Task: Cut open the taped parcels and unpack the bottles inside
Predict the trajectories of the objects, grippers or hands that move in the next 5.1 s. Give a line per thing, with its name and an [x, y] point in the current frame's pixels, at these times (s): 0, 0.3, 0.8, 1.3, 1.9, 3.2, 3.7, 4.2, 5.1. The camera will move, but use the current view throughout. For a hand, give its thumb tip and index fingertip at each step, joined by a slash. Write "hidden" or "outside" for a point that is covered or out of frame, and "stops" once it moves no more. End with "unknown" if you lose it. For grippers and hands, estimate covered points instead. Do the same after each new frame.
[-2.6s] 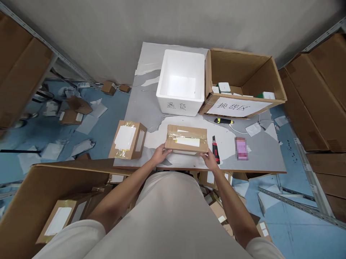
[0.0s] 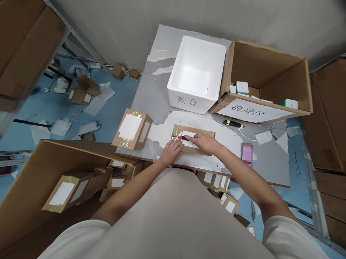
red and black utility knife: [186, 138] [188, 139] [205, 141] [224, 149] [223, 152] [222, 164] [206, 146] [208, 162] [219, 152]
left hand: [182, 151]/[184, 146] [182, 151]/[184, 146] [182, 151]/[184, 146] [182, 151]/[184, 147] [189, 155]/[192, 130] [195, 147]/[185, 125] [175, 150]/[175, 138] [183, 126]/[179, 116] [187, 152]/[186, 128]
right hand: [196, 142]/[184, 136] [199, 143]/[185, 137] [214, 145]/[199, 139] [241, 155]/[222, 146] [221, 164]/[222, 151] [216, 167]/[215, 164] [203, 148]/[202, 147] [205, 161]/[203, 160] [216, 164]/[218, 151]

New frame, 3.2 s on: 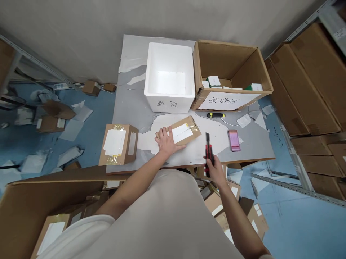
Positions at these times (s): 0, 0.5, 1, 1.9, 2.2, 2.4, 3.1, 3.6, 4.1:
red and black utility knife: [209, 153] [192, 140] [197, 155] [203, 147] [202, 144] [202, 145] [205, 143] [207, 144] [215, 153]
left hand: [185, 145]/[171, 126] [166, 153]/[164, 141] [169, 128]/[163, 119] [179, 151]/[172, 129] stops
right hand: [207, 158]/[207, 156] [192, 143]/[191, 144] [197, 156]/[196, 155] [207, 155]/[206, 143] [206, 153]/[206, 142] [204, 154]/[205, 142] [207, 151]/[207, 141] [212, 152]/[207, 140] [218, 160]/[217, 148]

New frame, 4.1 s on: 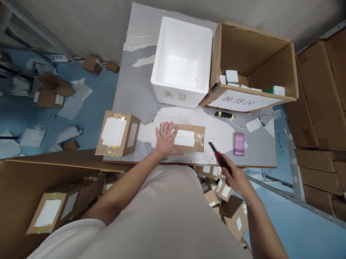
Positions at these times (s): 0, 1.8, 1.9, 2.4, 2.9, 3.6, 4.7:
red and black utility knife: [220, 158] hidden [201, 132] [174, 132] [190, 134] [218, 142] [212, 158]
left hand: [183, 153]/[178, 126] [166, 141]/[163, 133] [168, 146]/[170, 139] [170, 147]/[175, 142] [170, 148]/[174, 142] [172, 150]/[174, 123] [169, 148]/[173, 122]

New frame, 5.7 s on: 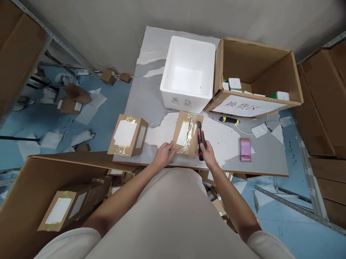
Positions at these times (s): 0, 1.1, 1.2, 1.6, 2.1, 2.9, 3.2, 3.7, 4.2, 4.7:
taped cardboard parcel with white labels: [188, 133] [183, 135] [183, 136] [183, 136] [183, 136] [181, 136] stops
red and black utility knife: hidden [211, 139] [211, 142] [211, 144] [211, 149] [207, 144] [205, 151] stops
left hand: [175, 151]/[174, 143] [176, 144]/[176, 122] [177, 147]/[178, 121] [178, 149]/[178, 122] unknown

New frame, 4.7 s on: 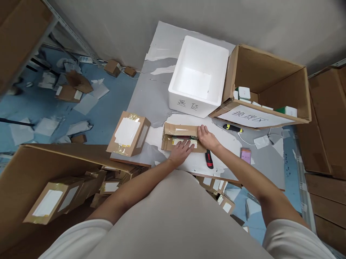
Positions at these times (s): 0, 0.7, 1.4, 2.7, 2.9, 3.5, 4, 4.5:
green and white product box: [184, 134] [184, 134] [184, 134] [184, 134] [184, 134] [181, 131] [184, 131] [191, 130]
left hand: [188, 151]/[194, 145] [178, 154]/[179, 132] [167, 150]/[170, 133] [184, 146]/[178, 144] [183, 150]/[176, 137] [172, 150]/[171, 118] [173, 150]/[170, 120] [173, 152]/[172, 123]
right hand: [201, 136]/[198, 127] [195, 131]/[192, 126] [199, 158]/[196, 148] unknown

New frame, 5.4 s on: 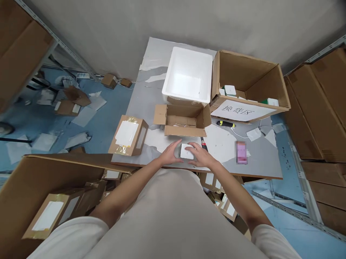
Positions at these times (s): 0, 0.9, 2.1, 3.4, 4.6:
frosted bottle with metallic cap: hidden hidden [188, 151] [190, 154] [195, 148]
left hand: [184, 163]/[182, 142] [183, 159]/[183, 144] [185, 158]/[184, 148] [188, 160]/[188, 148] [183, 156]/[184, 144]
right hand: [189, 163]/[185, 150] [202, 154]/[195, 150] [195, 158]/[190, 147] [193, 156]/[185, 151] [207, 158]/[195, 148]

